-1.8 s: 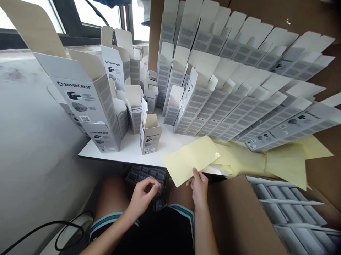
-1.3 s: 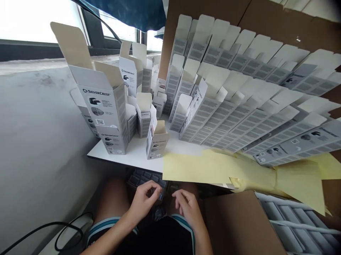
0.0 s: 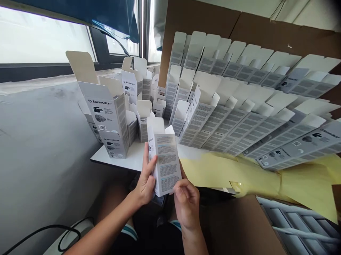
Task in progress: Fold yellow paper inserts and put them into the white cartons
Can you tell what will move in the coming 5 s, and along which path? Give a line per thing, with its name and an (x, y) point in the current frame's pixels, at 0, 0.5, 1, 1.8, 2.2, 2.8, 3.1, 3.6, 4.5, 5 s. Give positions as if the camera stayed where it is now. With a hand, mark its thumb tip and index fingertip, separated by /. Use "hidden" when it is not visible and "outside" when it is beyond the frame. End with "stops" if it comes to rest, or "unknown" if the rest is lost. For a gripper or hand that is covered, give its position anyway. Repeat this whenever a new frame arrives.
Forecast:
white SilverCrest carton: (165, 160) (160, 154) (153, 154) (150, 155) (153, 159) (164, 157) (170, 141) (176, 101) (183, 98) (186, 98)
left hand: (158, 184)/(153, 154) (165, 189)/(156, 158) (161, 188)/(151, 156) (158, 193)/(148, 157) (159, 195)/(151, 161) (158, 175)/(166, 166) (166, 170)/(156, 138) (176, 119)/(173, 100) (180, 111)/(183, 98) (181, 112)/(184, 97)
right hand: (178, 188)/(175, 192) (186, 183)/(183, 184) (168, 189)/(168, 196) (171, 207)/(164, 207) (163, 190)/(157, 191) (165, 168)/(178, 145) (166, 152)/(181, 138) (175, 162)/(176, 154) (174, 164)/(171, 161) (175, 164)/(172, 161)

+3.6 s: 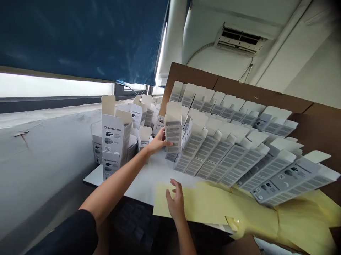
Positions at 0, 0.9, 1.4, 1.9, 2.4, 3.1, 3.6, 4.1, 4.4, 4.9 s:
yellow paper sheet: (192, 203) (192, 203) (192, 203) (192, 203) (192, 203) (191, 204) (181, 225) (142, 246) outside outside
white SilverCrest carton: (174, 132) (180, 129) stops
white SilverCrest carton: (143, 140) (143, 140) (143, 140) (143, 140) (146, 146) (151, 158) (148, 161) stops
left hand: (173, 146)/(171, 130) (177, 139)/(179, 128) (177, 139)/(180, 127) (176, 143)/(176, 126) (149, 150)/(153, 140) (156, 162)/(159, 156) (150, 212)/(150, 218) (148, 228)/(151, 224) (147, 230)/(149, 229) (150, 233)/(152, 236)
right hand: (169, 190)/(171, 181) (169, 192)/(166, 188) (169, 192)/(167, 188) (170, 191)/(167, 187) (170, 190)/(168, 188) (174, 219)/(168, 198) (158, 244)/(151, 227) (155, 235)/(152, 238) (153, 236)/(151, 247) (156, 238)/(154, 253)

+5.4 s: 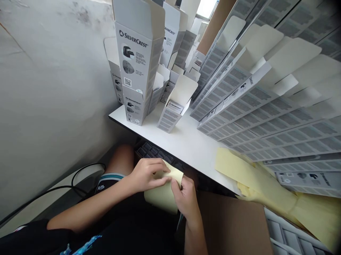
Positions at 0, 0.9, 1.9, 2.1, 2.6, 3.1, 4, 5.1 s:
yellow paper sheet: (163, 191) (162, 195) (213, 151) (217, 154) stops
white SilverCrest carton: (174, 110) (174, 110) (174, 110) (174, 110) (174, 110) (177, 112) (188, 138) (179, 137)
left hand: (169, 176)/(169, 174) (168, 178)/(169, 181) (162, 165)/(160, 172) (166, 165)/(166, 170) (171, 162)/(173, 156) (174, 126)/(168, 108) (179, 171)/(183, 149) (173, 168)/(178, 147)
right hand: (173, 178)/(168, 185) (172, 181)/(171, 191) (238, 173)/(244, 179) (230, 182)/(236, 179) (187, 170)/(183, 174) (192, 170)/(188, 173) (204, 178)/(202, 180) (185, 198)/(179, 203)

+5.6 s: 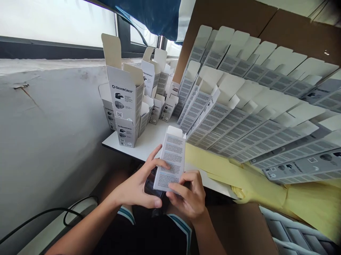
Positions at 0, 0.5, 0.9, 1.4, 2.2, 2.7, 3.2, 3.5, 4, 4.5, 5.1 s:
yellow paper sheet: (208, 164) (208, 164) (208, 164) (208, 164) (208, 164) (205, 166) (202, 175) (187, 187) (160, 208) (161, 199) (165, 205)
white SilverCrest carton: (170, 161) (175, 155) (183, 126) (188, 126) stops
white SilverCrest carton: (169, 108) (169, 108) (169, 108) (169, 108) (171, 107) (168, 132) (165, 132) stops
left hand: (166, 209)/(169, 170) (169, 172)/(161, 142) (178, 140)/(177, 125) (181, 137)/(181, 126) (176, 105)/(178, 107) (166, 130)/(172, 134) (169, 159)/(168, 160) (163, 180)/(161, 174) (158, 195)/(159, 194) (165, 187)/(165, 185) (166, 193)/(166, 189)
right hand: (171, 191)/(169, 186) (176, 181)/(172, 179) (184, 167)/(187, 157) (180, 167)/(183, 158) (182, 166)/(182, 161) (181, 168)/(182, 163) (183, 182)/(177, 177) (168, 199)/(161, 194) (164, 193)/(161, 189) (168, 187)/(166, 191) (169, 196)/(167, 199)

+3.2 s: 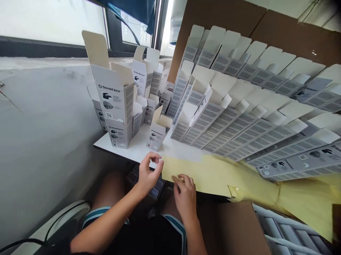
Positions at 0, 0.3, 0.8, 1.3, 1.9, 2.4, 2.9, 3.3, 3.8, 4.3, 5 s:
yellow paper sheet: (196, 176) (180, 188) (151, 210) (151, 201) (156, 207) (159, 216) (158, 218) (157, 219) (156, 219) (156, 219) (151, 205)
left hand: (161, 161)/(159, 161) (155, 182)/(154, 175) (150, 198)/(151, 197) (156, 189)/(157, 187) (157, 196)/(158, 191) (160, 196)/(164, 191) (158, 195)/(162, 194) (159, 197)/(162, 195) (157, 199)/(160, 197) (156, 195)/(157, 198) (164, 191)/(166, 186)
right hand: (177, 183)/(171, 178) (161, 201)/(153, 196) (156, 196)/(154, 191) (160, 189)/(158, 193) (161, 198)/(159, 201) (163, 194)/(164, 204) (162, 196)/(164, 207) (162, 197)/(161, 206) (160, 199)/(159, 207) (159, 197)/(162, 208) (170, 193)/(174, 202)

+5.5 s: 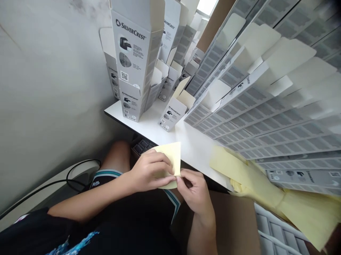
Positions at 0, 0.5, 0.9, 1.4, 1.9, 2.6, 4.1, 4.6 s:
yellow paper sheet: (168, 163) (171, 173) (188, 162) (211, 158) stops
white SilverCrest carton: (175, 111) (175, 111) (175, 111) (175, 111) (175, 111) (178, 116) (188, 104) (224, 81)
left hand: (176, 178)/(172, 173) (170, 178)/(171, 178) (158, 155)/(158, 160) (165, 158)/(164, 163) (175, 162)/(175, 165) (175, 128)/(167, 102) (188, 122)/(170, 90) (216, 99)/(226, 68)
right hand: (177, 177)/(177, 188) (170, 180)/(178, 193) (227, 168)/(226, 172) (247, 170)/(257, 170) (181, 164)/(178, 168) (202, 173)/(199, 174) (211, 157)/(207, 158) (203, 153)/(200, 154)

